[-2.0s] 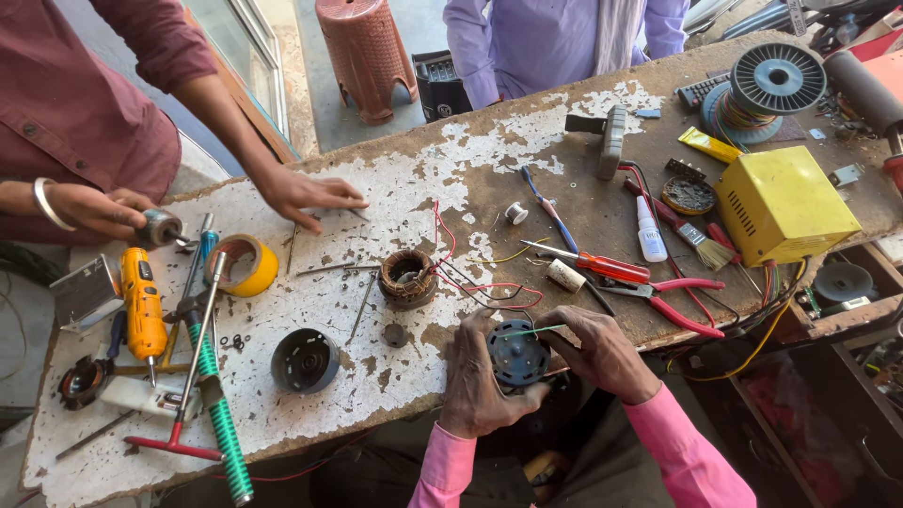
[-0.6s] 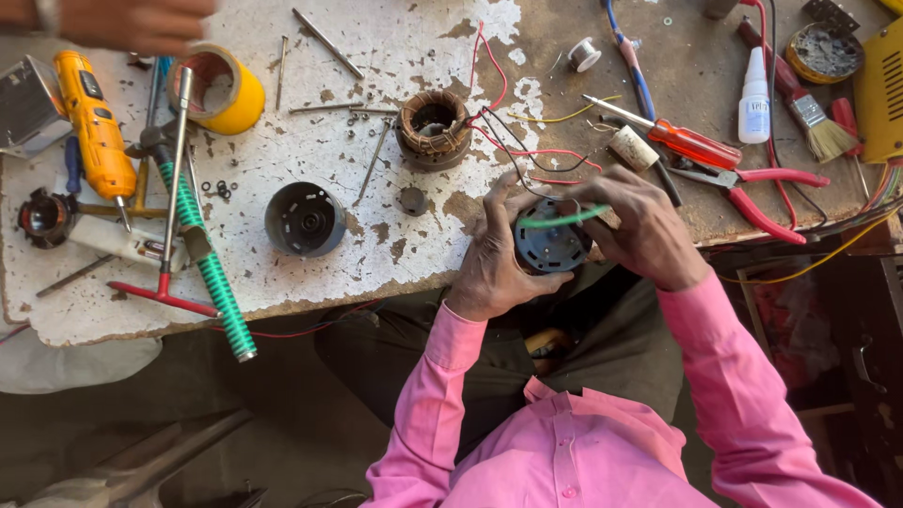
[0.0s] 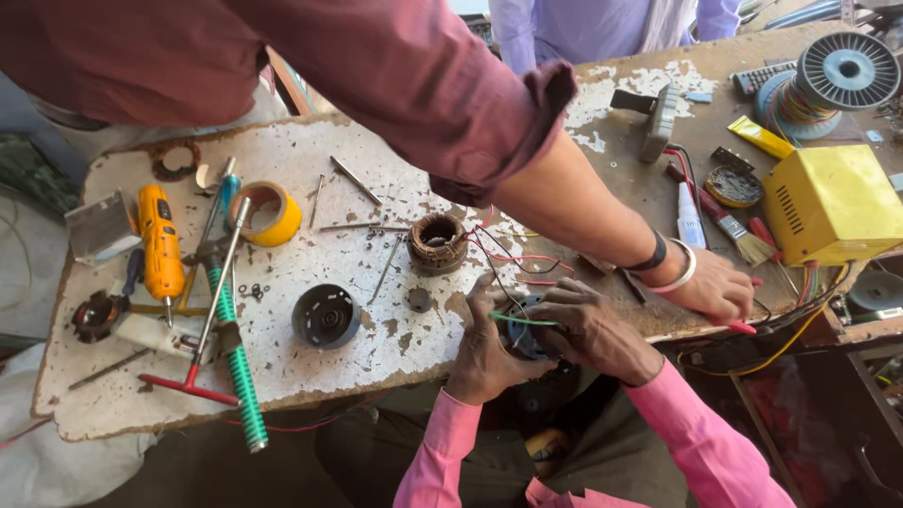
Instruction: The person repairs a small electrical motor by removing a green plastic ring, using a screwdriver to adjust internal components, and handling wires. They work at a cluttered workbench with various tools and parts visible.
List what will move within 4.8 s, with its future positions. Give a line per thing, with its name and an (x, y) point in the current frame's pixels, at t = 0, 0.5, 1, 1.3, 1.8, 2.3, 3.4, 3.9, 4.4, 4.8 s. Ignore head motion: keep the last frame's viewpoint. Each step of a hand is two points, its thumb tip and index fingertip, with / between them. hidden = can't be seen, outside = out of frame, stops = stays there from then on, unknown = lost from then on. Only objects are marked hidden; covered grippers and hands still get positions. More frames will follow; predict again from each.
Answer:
green plastic ring: (523, 320) (529, 311) (547, 289) (531, 298) (557, 286) (536, 307) (545, 296) (531, 299) (552, 277) (536, 287)
right hand: (547, 337)/(524, 313) (548, 331)/(533, 306) (550, 317)/(547, 293) (549, 328)/(541, 299) (569, 321)/(564, 290) (552, 326)/(549, 302) (560, 312)/(551, 295) (546, 325)/(538, 309) (559, 311)/(555, 297) (538, 316)/(537, 300)

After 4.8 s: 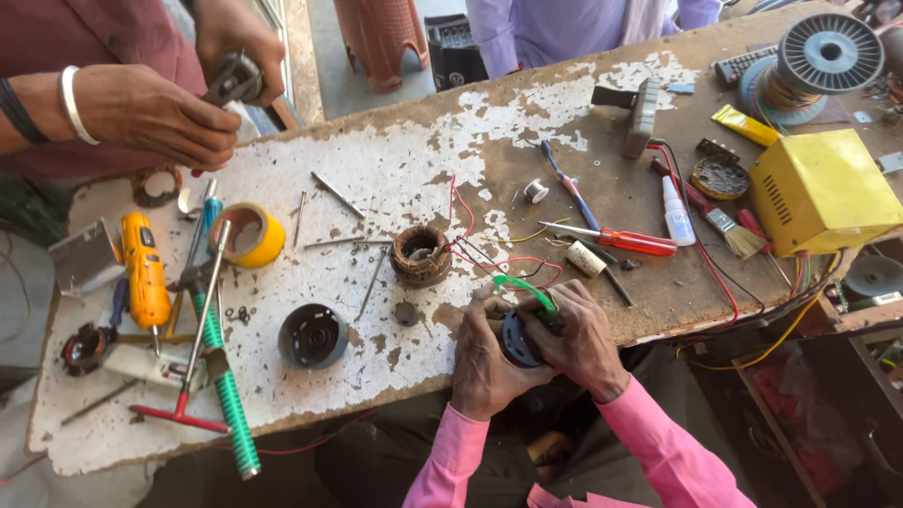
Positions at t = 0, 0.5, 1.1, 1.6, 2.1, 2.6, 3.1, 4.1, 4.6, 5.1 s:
green plastic ring: (525, 288) (521, 286) (524, 297) (538, 275) (514, 317) (566, 278) (549, 298) (573, 331) (576, 359) (567, 358)
left hand: (560, 367)/(492, 283) (562, 360)/(509, 290) (571, 376)/(518, 309) (572, 367)/(522, 301) (559, 353)/(522, 300) (560, 371)/(513, 296) (559, 374)/(501, 296) (558, 370)/(505, 294) (556, 371)/(513, 297) (559, 379)/(518, 297)
right hand: (528, 318)/(526, 302) (531, 323)/(524, 296) (536, 327)/(530, 312) (537, 327)/(531, 307) (535, 330)/(526, 306) (567, 311)/(569, 287) (569, 318)/(563, 303) (579, 325)/(570, 318) (583, 342)/(571, 327) (580, 345)/(567, 328)

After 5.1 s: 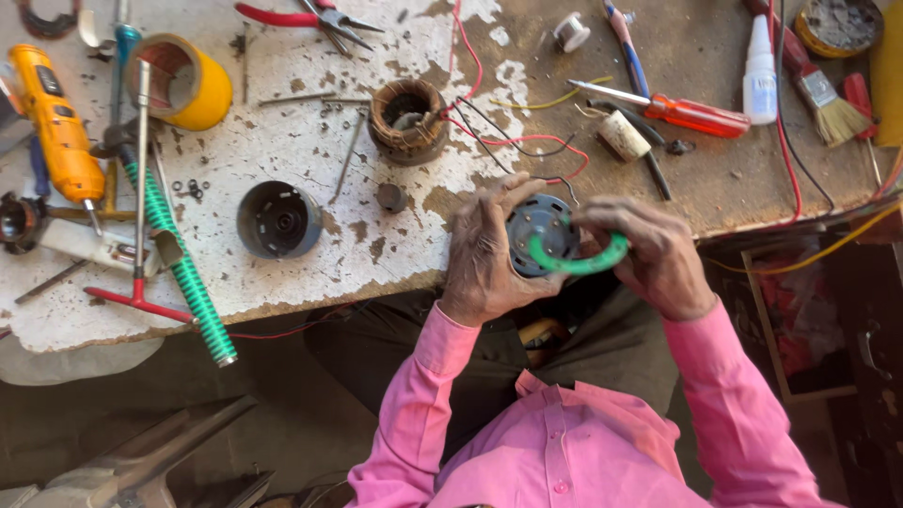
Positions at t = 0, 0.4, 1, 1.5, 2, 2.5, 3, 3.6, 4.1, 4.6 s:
green plastic ring: (578, 254) (579, 263) (568, 255) (567, 274) (549, 254) (543, 238) (553, 261) (579, 236) (581, 240) (570, 239)
left hand: (566, 276)/(530, 180) (561, 277)/(529, 179) (566, 276)/(526, 179) (579, 276)/(528, 186) (584, 276)/(516, 182) (585, 273)/(504, 175) (580, 272)/(510, 183) (580, 272)/(521, 191) (583, 269)/(533, 196) (578, 269)/(533, 198)
right hand: (596, 240)/(584, 219) (594, 238)/(578, 217) (609, 249)/(573, 211) (598, 258)/(575, 227) (574, 265)/(565, 226) (579, 263)/(564, 221) (586, 249)/(573, 221) (599, 250)/(583, 216) (591, 253)/(586, 226) (589, 259)/(584, 229)

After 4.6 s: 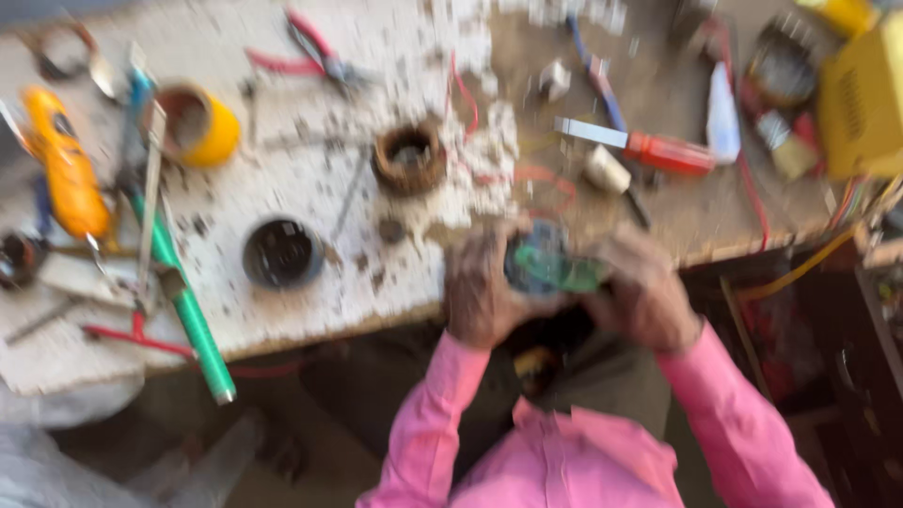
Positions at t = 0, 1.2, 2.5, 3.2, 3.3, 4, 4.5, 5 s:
dark blue motor housing cup: (536, 260) (531, 252) (530, 250) (527, 249) (530, 249) (655, 406) (486, 282) (512, 265)
green plastic ring: (562, 268) (570, 263) (543, 266) (527, 252) (573, 231) (582, 238) stops
left hand: (570, 296)/(525, 231) (560, 282)/(515, 215) (557, 287)/(500, 205) (560, 296)/(478, 194) (558, 293)/(488, 200) (636, 449)/(584, 338) (532, 315)/(461, 236) (543, 299)/(487, 228)
right hand: (580, 287)/(575, 258) (584, 268)/(580, 248) (549, 265)/(549, 249) (549, 281)/(534, 258) (571, 252)/(564, 233) (618, 372)/(696, 307) (643, 222)/(667, 190) (750, 144)/(763, 126)

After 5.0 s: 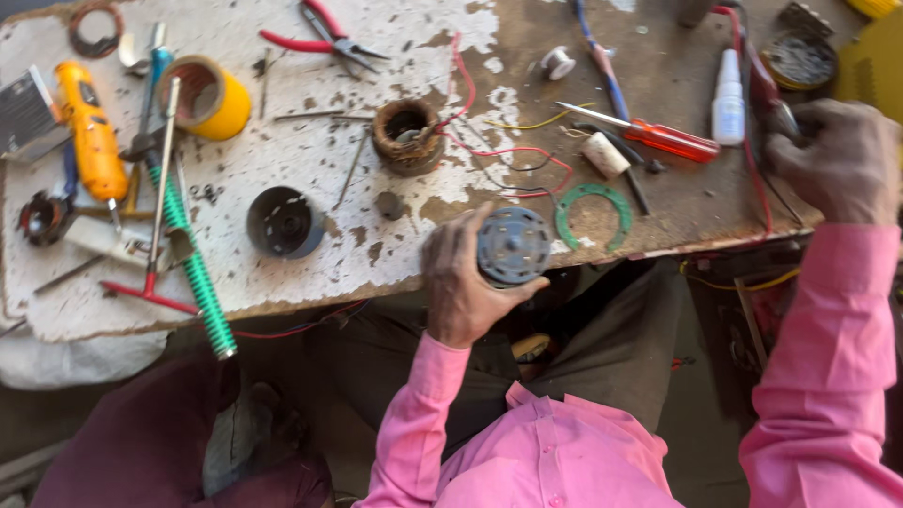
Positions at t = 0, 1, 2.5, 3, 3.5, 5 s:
dark blue motor housing cup: (512, 246) (539, 262) (182, 239) (283, 210) (273, 216) (345, 243)
paintbrush with dark red handle: (779, 116) (604, 283) hidden hidden hidden (722, 141)
left hand: (543, 282)/(488, 207) (555, 280)/(521, 208) (249, 239)/(139, 228) (325, 223)/(257, 180) (319, 223)/(229, 184) (393, 255)/(318, 220)
right hand: (771, 134)/(786, 115) (561, 250)/(547, 232) unknown

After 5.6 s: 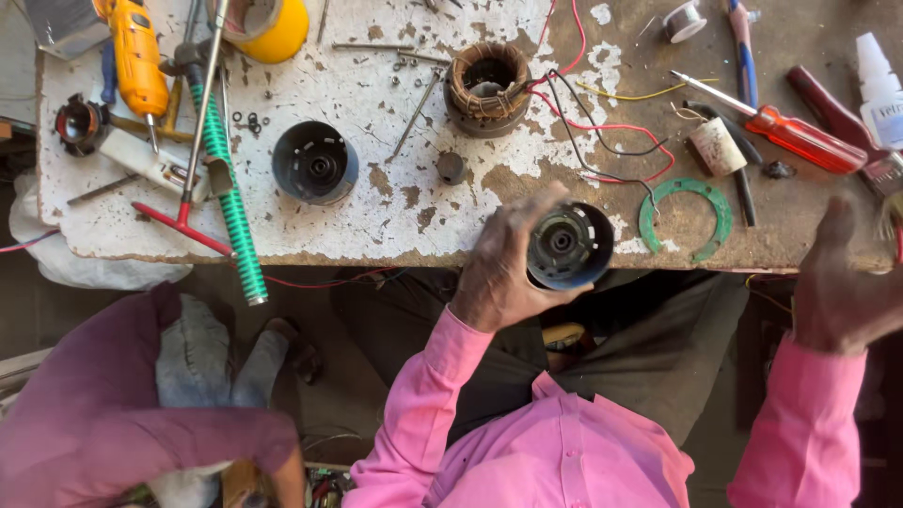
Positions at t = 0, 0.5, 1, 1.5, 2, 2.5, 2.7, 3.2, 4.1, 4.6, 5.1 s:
dark blue motor housing cup: (569, 244) (587, 246) (585, 244) (579, 234) (599, 223) (604, 225) (599, 224) (586, 236) (576, 235) (581, 224) (582, 206)
orange-red handled screwdriver: (783, 131) (783, 131) (783, 131) (783, 131) (783, 131) (783, 131) (783, 131) (783, 131) (783, 131) (783, 131) (850, 124)
left hand: (591, 287)/(552, 189) (593, 288)/(576, 197) (591, 290)/(575, 194) (589, 279)/(573, 185) (609, 272)/(586, 173) (626, 252)/(593, 164) (610, 266)/(584, 171) (593, 277)/(576, 183) (587, 279)/(566, 182) (607, 262)/(560, 170) (598, 247)/(547, 173)
right hand: (828, 202)/(867, 186) (619, 275)/(629, 243) (570, 297)/(594, 251) (577, 281)/(599, 237) (604, 265)/(620, 231) (594, 269)/(610, 235) (594, 266)/(614, 231) (581, 281)/(601, 240) (574, 282)/(596, 238) (742, 202)/(774, 172) (827, 151)/(860, 116)

